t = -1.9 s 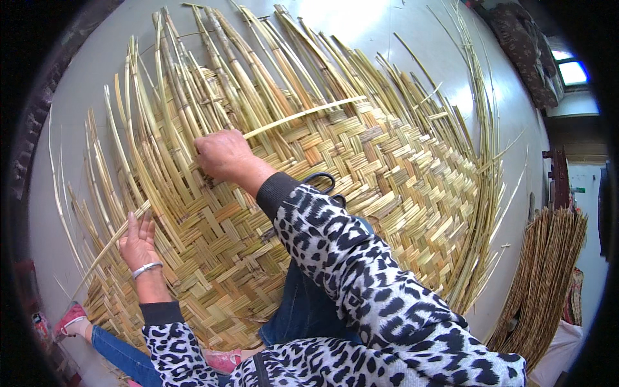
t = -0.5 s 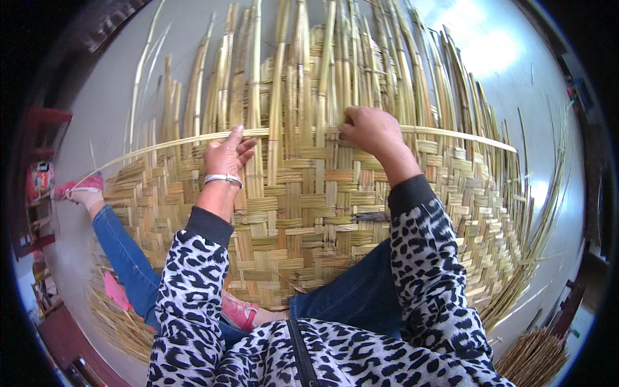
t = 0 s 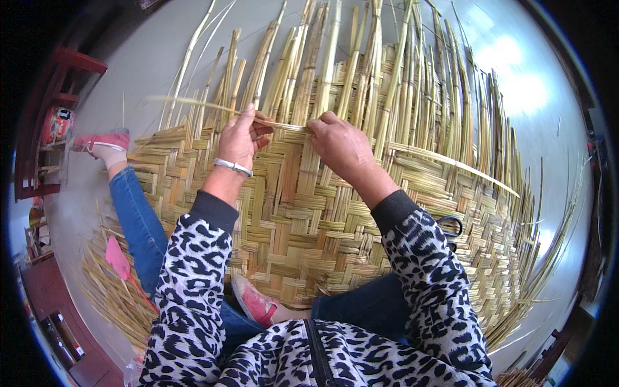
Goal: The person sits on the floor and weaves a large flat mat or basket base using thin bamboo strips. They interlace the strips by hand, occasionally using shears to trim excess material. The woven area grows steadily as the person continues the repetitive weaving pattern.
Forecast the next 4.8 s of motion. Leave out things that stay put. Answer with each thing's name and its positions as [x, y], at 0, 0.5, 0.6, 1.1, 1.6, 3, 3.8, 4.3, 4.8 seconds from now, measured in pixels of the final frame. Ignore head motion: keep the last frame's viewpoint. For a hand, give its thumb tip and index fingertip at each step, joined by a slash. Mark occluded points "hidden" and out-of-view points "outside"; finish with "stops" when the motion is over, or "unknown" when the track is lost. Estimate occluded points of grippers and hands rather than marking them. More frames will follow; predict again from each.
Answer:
long thin bamboo strip: [295, 128] [318, 116] [319, 111] [329, 99] [314, 109] [295, 130] [254, 106] [278, 90] [264, 116]
left hand: [250, 106]/[260, 115] [314, 74]/[299, 84] [315, 60]/[298, 76] [316, 81]/[303, 80] [298, 83]/[294, 86] [257, 123]/[258, 118] [220, 102]/[225, 95] [264, 96]/[258, 96] [242, 89]/[246, 86]
right hand: [316, 138]/[316, 127] [321, 122]/[325, 121] [321, 122]/[327, 119] [322, 119]/[331, 116] [319, 123]/[323, 116] [321, 139]/[311, 132] [259, 115]/[268, 115] [270, 110]/[278, 109] [267, 123]/[267, 110]

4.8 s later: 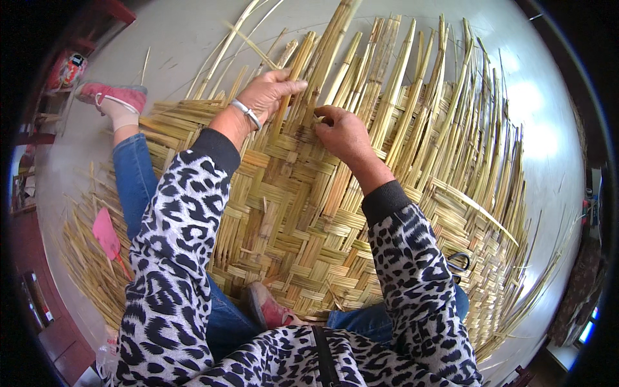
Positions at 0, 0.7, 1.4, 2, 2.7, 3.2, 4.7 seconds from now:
long thin bamboo strip: [317, 118] [270, 114] [268, 92] [284, 86] [246, 83] [237, 92] [322, 131]
left hand: [304, 82]/[306, 79] [249, 104]/[250, 98] [254, 86]/[255, 80] [264, 82]/[266, 81] [238, 74]/[240, 71] [229, 80]/[224, 84] [261, 143]/[254, 120]
right hand: [319, 126]/[319, 112] [316, 123]/[318, 119] [267, 103]/[274, 102] [272, 100]/[280, 97] [269, 106]/[271, 104] [270, 106]/[271, 104] [267, 121]/[272, 104]

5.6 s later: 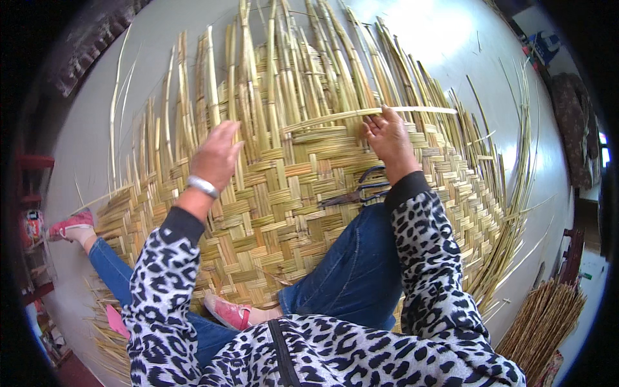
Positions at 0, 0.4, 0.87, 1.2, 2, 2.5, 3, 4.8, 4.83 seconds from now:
long thin bamboo strip: [324, 119] [333, 104] [286, 105] [283, 106] [318, 110] [362, 121] [378, 104] [349, 95] [349, 96]
left hand: [238, 144]/[236, 124] [305, 122]/[297, 120] [292, 110]/[283, 115] [288, 110]/[281, 115] [301, 121]/[294, 121] [313, 124]/[312, 117] [372, 114]/[360, 115] [356, 103]/[349, 110] [356, 103]/[350, 110]
right hand: [385, 106]/[374, 108] [380, 80]/[360, 89] [327, 83]/[334, 81] [329, 77]/[331, 77] [356, 82]/[347, 78] [378, 118]/[373, 112] [400, 102]/[395, 97] [363, 83]/[364, 80] [364, 83]/[365, 80]

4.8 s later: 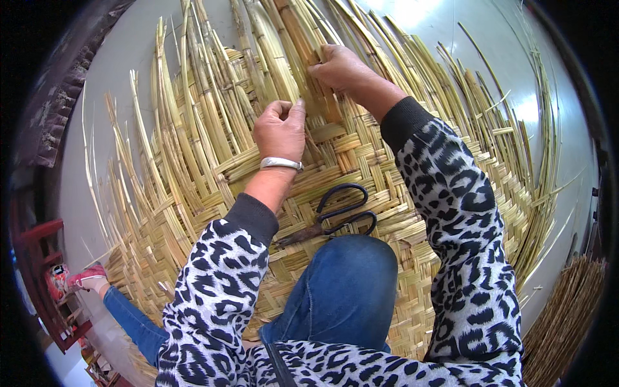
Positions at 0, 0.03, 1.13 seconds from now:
long thin bamboo strip: [288, 95] [289, 95] [357, 111]
left hand: [299, 102]/[296, 112] [299, 102]/[297, 112] [312, 115]/[310, 111]
right hand: [309, 70]/[313, 63] [310, 69]/[315, 63] [370, 99]/[368, 94]

